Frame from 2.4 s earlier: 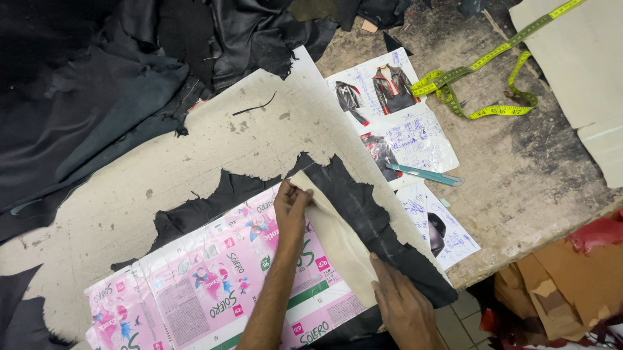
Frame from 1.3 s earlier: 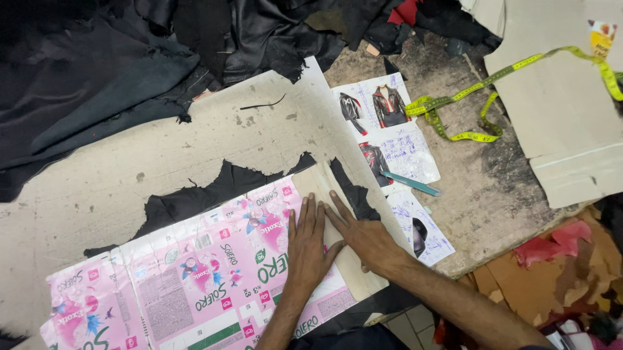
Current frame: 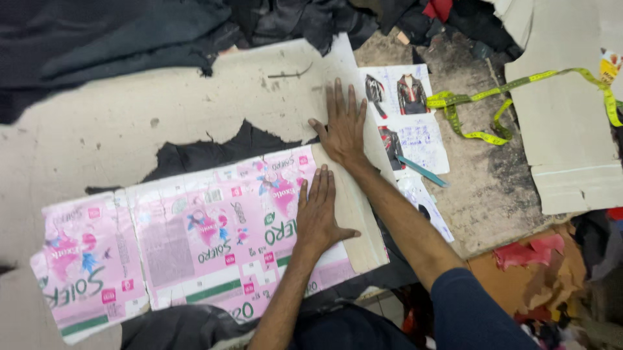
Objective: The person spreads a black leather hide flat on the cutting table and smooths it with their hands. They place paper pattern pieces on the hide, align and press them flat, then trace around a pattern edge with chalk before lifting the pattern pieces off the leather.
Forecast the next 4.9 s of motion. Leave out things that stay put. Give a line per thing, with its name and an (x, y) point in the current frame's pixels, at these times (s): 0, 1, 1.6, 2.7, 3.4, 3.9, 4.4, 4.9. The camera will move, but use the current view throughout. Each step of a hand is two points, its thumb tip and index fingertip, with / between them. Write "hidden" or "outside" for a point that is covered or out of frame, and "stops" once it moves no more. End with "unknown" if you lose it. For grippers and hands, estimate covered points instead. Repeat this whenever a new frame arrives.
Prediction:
pink printed cardboard pattern with beige back: (209, 238) (215, 235) (230, 240) stops
teal utility knife: (422, 171) (422, 171) (422, 171) (444, 119) (121, 187) (110, 191) (109, 191) hidden
left hand: (359, 237)/(327, 172) (350, 232)/(325, 170) (213, 266)/(194, 255) (210, 250)/(180, 240) (206, 236)/(166, 200) (214, 242)/(175, 206) (207, 243)/(168, 208) (204, 243)/(161, 202)
right hand: (307, 122)/(323, 84) (340, 222)/(360, 182) (438, 213)/(434, 201) (450, 125)/(451, 117) (172, 185)/(155, 179) (159, 192)/(142, 187) (155, 199)/(140, 189) (222, 180)/(205, 170)

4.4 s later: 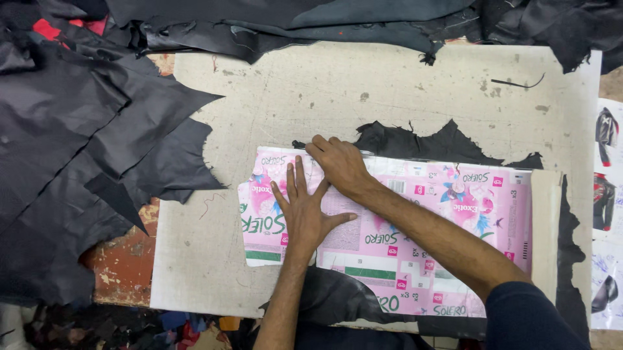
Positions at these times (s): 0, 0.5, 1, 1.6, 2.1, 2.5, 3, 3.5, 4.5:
teal utility knife: (302, 146) hidden hidden hidden hidden (607, 151) (535, 164) (389, 189) (429, 175)
jagged black leather offcut: (438, 146) (438, 146) (438, 146) (442, 142) (438, 142) (410, 132) (375, 119) (301, 78) (301, 78)
left hand: (357, 221)/(330, 175) (355, 220)/(329, 167) (353, 212)/(328, 166) (367, 143)/(368, 135) (358, 141)/(356, 134) (345, 137)/(341, 136) (318, 92)/(306, 90) (320, 145)/(316, 133) (320, 237)/(289, 205)
right hand: (322, 162)/(313, 149) (385, 165)/(374, 151) (449, 171)/(436, 154) (452, 172)/(442, 158) (509, 176)/(494, 162) (569, 175)/(555, 160) (546, 177)/(535, 160) (395, 194)/(395, 181) (334, 203)/(351, 167)

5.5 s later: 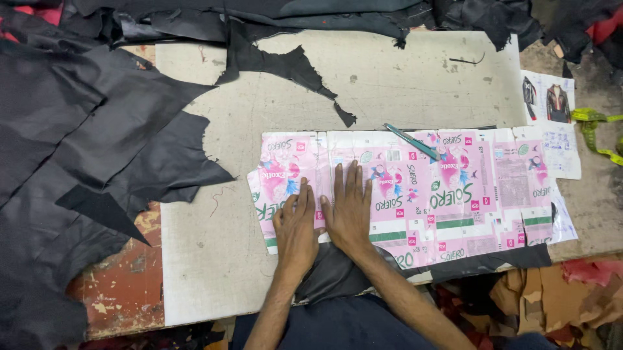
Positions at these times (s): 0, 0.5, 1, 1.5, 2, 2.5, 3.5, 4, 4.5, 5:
left hand: (319, 229)/(310, 190) (318, 234)/(318, 192) (327, 235)/(316, 190) (323, 210)/(302, 177) (328, 208)/(342, 178) (353, 204)/(340, 175) (377, 196)/(331, 173) (372, 192)/(327, 171) (372, 190)/(329, 170) (366, 189)/(334, 173)
right hand: (320, 194)/(340, 162) (311, 148)/(322, 114) (296, 90)/(316, 58) (329, 185)/(347, 155) (385, 205)/(412, 183) (418, 202)/(449, 181) (443, 153)/(464, 123) (443, 188)/(460, 154) (384, 226)/(405, 190) (443, 200)/(475, 173)

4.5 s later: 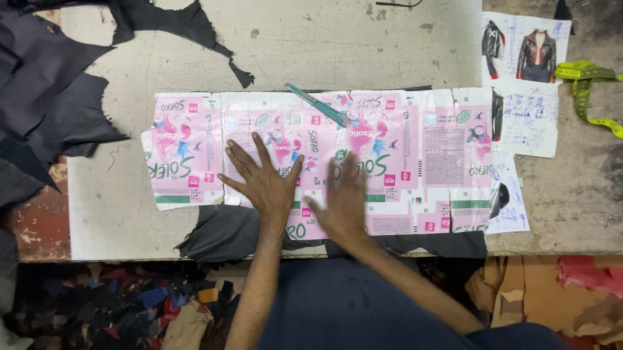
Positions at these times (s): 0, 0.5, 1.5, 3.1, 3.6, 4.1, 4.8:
pink printed cardboard pattern with beige back: (319, 163) (319, 163) (325, 162) (459, 84) (468, 45) outside (415, 62)
teal utility knife: (318, 105) (318, 105) (309, 93) (455, 204) (583, 142) outside outside
left hand: (302, 157)/(252, 135) (294, 157)/(256, 137) (190, 173)/(153, 167) unknown
right hand: (311, 197)/(337, 159) (382, 173)/(423, 143) (326, 106)/(325, 93) (449, 183)/(459, 172) (556, 127)/(578, 114) (602, 29)/(611, 12) outside

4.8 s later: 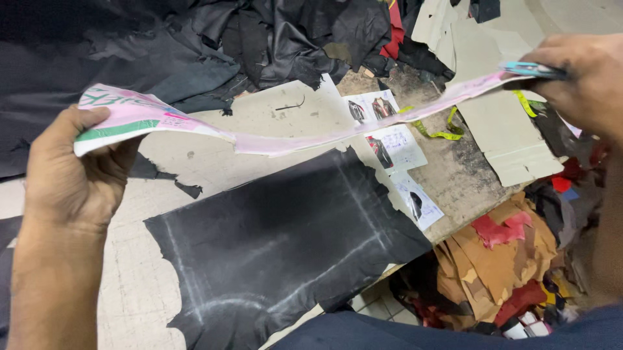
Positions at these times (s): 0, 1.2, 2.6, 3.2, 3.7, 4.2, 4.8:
pink printed cardboard pattern with beige back: (321, 139) (385, 118) (374, 120) (338, 164) (341, 172) (339, 178) (339, 178)
teal utility knife: (533, 70) (435, 53) (432, 169) stops
small white chalk: hidden hidden (405, 195) (386, 248) (325, 263) (331, 272) (306, 244)
left hand: (94, 101)/(108, 102) (283, 82)/(274, 83) (267, 126)/(262, 122) (291, 286)/(279, 284) (314, 274)/(298, 243) (304, 269)/(294, 223) (305, 268)/(294, 226)
right hand: (515, 84)/(516, 69) (427, 63)/(430, 53) (406, 200)/(407, 191) (394, 248)/(388, 240) (328, 266)/(327, 258) (332, 273)/(333, 266) (307, 248)/(309, 242)

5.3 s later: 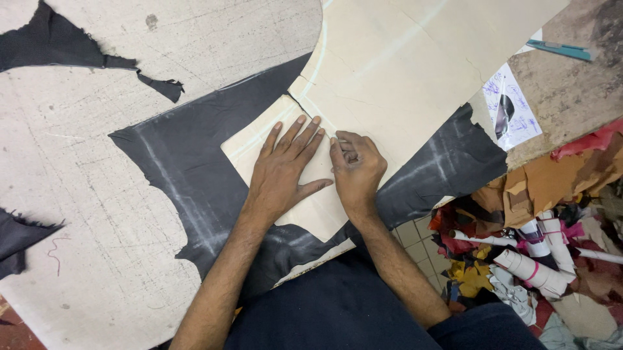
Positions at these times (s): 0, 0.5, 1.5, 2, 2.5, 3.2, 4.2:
pink printed cardboard pattern with beige back: (404, 68) (404, 68) (404, 68) (410, 51) (400, 59) (403, 65) (405, 56)
small white chalk: (334, 137) (338, 131) (350, 121) (316, 92) (318, 105) (332, 73) (419, 130)
left hand: (335, 189)/(322, 133) (335, 189)/(323, 132) (318, 148)/(313, 114) (296, 100)/(295, 90) (298, 127)/(303, 109) (297, 134)/(303, 115) (299, 113)/(290, 92)
right hand: (332, 141)/(338, 134) (341, 134)/(340, 124) (350, 125)/(354, 106) (314, 95)/(320, 91) (317, 107)/(323, 106) (331, 77)/(336, 75) (420, 130)/(419, 122)

